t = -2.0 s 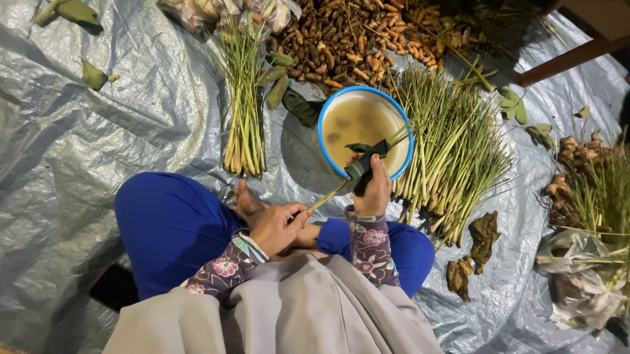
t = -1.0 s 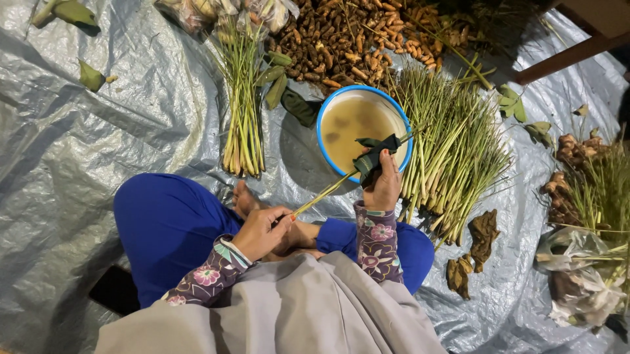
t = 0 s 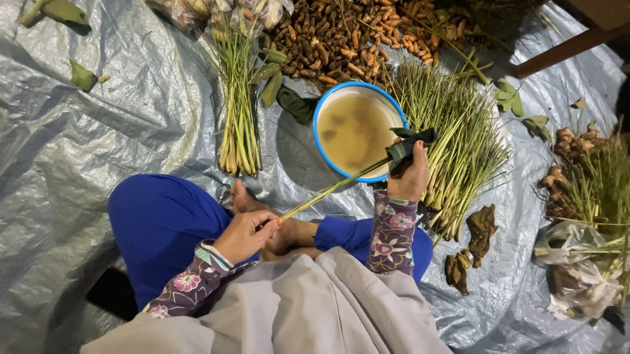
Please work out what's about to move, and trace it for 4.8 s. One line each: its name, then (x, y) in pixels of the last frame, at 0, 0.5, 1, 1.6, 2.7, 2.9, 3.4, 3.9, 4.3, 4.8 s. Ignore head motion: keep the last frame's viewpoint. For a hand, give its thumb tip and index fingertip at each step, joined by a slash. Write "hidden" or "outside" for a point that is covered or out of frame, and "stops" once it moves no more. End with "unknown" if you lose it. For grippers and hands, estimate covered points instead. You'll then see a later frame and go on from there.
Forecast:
lemongrass stalk: (330, 191) (327, 186) (314, 157) (334, 165) (332, 183) (332, 183) (333, 185) (331, 189) (329, 192) (271, 147)
dark green cloth: (406, 147) (420, 142) (326, 179) (323, 182) (345, 168) (349, 167) (365, 158) (392, 148) (407, 145) (417, 152)
left hand: (277, 221)/(281, 227) (275, 220)/(280, 227) (294, 185)/(299, 188) (304, 197)/(308, 202) (303, 210)/(308, 214) (302, 212)/(307, 216) (301, 215)/(306, 218) (290, 218)/(296, 223) (286, 221)/(294, 223) (270, 180)/(277, 178)
right hand: (421, 142)/(415, 141) (437, 146)/(427, 141) (345, 175)/(336, 170) (325, 176)/(323, 169) (353, 160)/(348, 159) (357, 158)/(351, 157) (375, 150)/(367, 150) (403, 141)/(400, 138) (421, 138)/(414, 138) (440, 150)/(428, 139)

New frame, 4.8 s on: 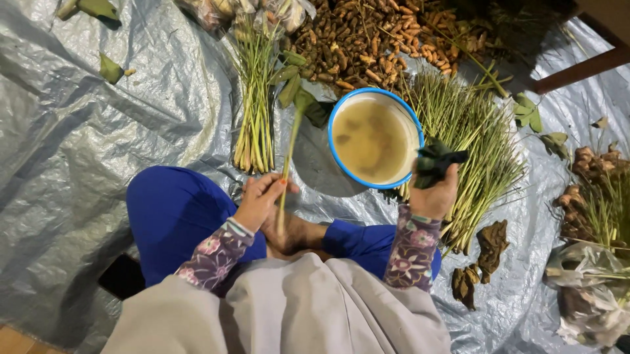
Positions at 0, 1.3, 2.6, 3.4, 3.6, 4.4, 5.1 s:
lemongrass stalk: (290, 148) (298, 122) (286, 119) (287, 121) (306, 126) (291, 122) (277, 119)
dark green cloth: (435, 162) (311, 176) (315, 192) (340, 181) (316, 172) (303, 184) (309, 190)
left hand: (287, 181)/(294, 178) (311, 139)/(316, 137) (292, 124)/(298, 126) (301, 132)/(294, 140) (317, 144)/(310, 150) (303, 131)/(296, 137) (288, 121)/(283, 130)
right hand: (459, 162)/(448, 150) (312, 169)/(311, 180) (314, 195)/(313, 189) (360, 184)/(353, 180) (334, 168)/(327, 174) (305, 168)/(300, 178) (315, 181)/(308, 188)

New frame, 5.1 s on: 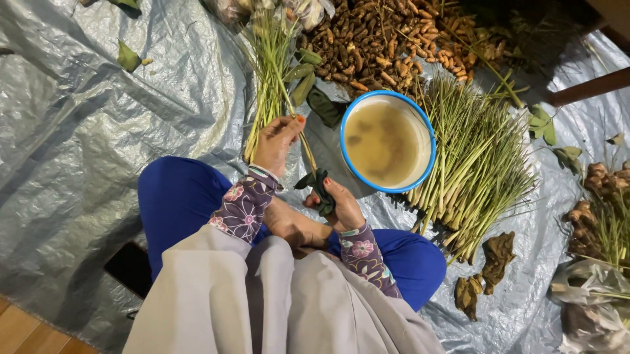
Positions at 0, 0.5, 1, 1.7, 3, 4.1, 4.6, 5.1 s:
lemongrass stalk: (294, 116) (280, 120) (267, 145) (298, 163) (300, 180) (290, 174) (286, 167) (284, 149)
dark green cloth: (320, 189) (342, 191) (368, 188) (347, 176) (378, 171) (383, 178) (383, 178) (399, 188)
left hand: (305, 119)/(300, 127) (304, 127)/(295, 133) (298, 151)/(295, 149) (315, 157)/(317, 158) (319, 176)/(319, 173) (315, 170)/(314, 167) (314, 167)/(313, 162) (302, 156)/(299, 144)
right hand: (327, 180)/(319, 186) (344, 183)/(335, 182) (375, 178)/(368, 184) (382, 170)/(360, 166) (392, 163)/(385, 157) (400, 172)/(394, 167) (399, 173)/(392, 170) (418, 183)/(405, 176)

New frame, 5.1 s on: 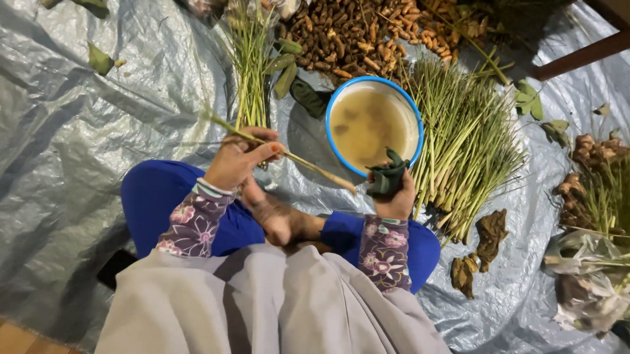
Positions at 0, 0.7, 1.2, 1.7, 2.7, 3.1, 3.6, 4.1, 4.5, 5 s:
lemongrass stalk: (264, 144) (308, 133) (301, 131) (293, 124) (293, 122) (324, 132) (316, 106) (352, 139) (357, 150) (353, 173)
dark green cloth: (387, 175) (315, 175) (315, 182) (320, 197) (325, 210) (326, 203) (332, 204) (333, 173) (340, 169) (365, 162)
left hand: (283, 150)/(279, 137) (320, 149)/(319, 140) (314, 141)/(313, 132) (302, 127)/(301, 119) (299, 126)/(304, 113) (327, 174)/(329, 162) (312, 147)/(313, 139) (332, 180)/(331, 171) (329, 193)/(328, 183) (325, 205)/(328, 197)
right hand: (405, 168)/(392, 162) (316, 165)/(313, 184) (313, 170)/(312, 190) (315, 185)/(316, 195) (313, 221)/(313, 205) (320, 196)/(322, 190) (330, 199)/(329, 202) (332, 170)/(328, 164) (339, 163)/(337, 161) (370, 152)/(369, 148)

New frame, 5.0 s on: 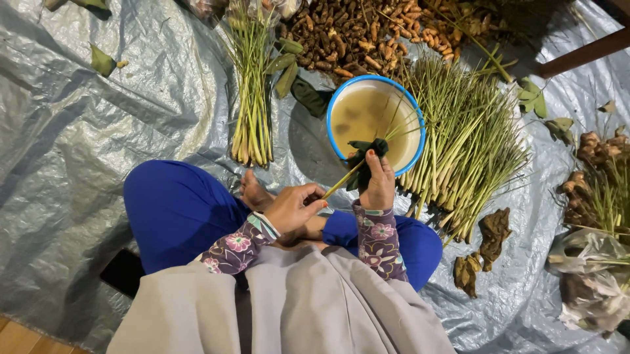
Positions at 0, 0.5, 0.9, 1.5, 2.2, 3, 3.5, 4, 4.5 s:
lemongrass stalk: (352, 171) (350, 177) (345, 183) (338, 186) (330, 189) (336, 142) (361, 134) (363, 144) (368, 148)
dark green cloth: (365, 160) (372, 158) (383, 154) (401, 151) (420, 152) (331, 175) (331, 178) (342, 172) (351, 169)
left hand: (325, 203)/(328, 196) (312, 206)/(319, 206) (306, 211)/(312, 212) (291, 214)/(297, 215) (273, 215)/(279, 212) (321, 177)/(322, 175) (328, 187)/(327, 192) (328, 196)/(332, 189) (323, 205)/(329, 199)
right hand: (370, 150)/(369, 146) (380, 146)/(374, 146) (391, 143)/(385, 145) (409, 138)/(406, 142) (436, 142)/(429, 141) (338, 173)/(331, 166) (339, 167)/(335, 164) (348, 158)/(344, 154) (359, 155)/(355, 151)

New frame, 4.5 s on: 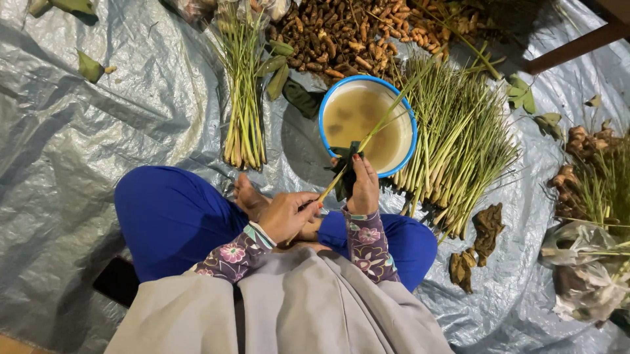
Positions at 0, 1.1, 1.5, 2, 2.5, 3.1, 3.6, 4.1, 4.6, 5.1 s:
lemongrass stalk: (361, 147) (348, 163) (349, 162) (311, 153) (308, 107) (291, 113) (279, 112) (261, 127) (257, 135) (268, 159)
dark green cloth: (345, 168) (351, 160) (366, 149) (401, 136) (313, 169) (304, 177) (310, 185) (337, 175) (372, 167) (319, 156)
left hand: (318, 205)/(324, 199) (320, 198)/(321, 196) (317, 202)/(319, 203) (306, 180)/(309, 182) (308, 144)/(311, 139) (299, 128)/(299, 128) (289, 122)/(289, 125) (288, 139)/(284, 135) (282, 136)/(282, 134) (312, 154)/(310, 151)
right hand: (353, 154)/(349, 150) (365, 149)/(362, 148) (380, 138)/(379, 139) (423, 124)/(410, 119) (324, 159)/(321, 157) (304, 167)/(302, 177) (308, 183)/(306, 172) (336, 172)/(339, 168) (392, 155)/(374, 155) (327, 154)/(323, 151)

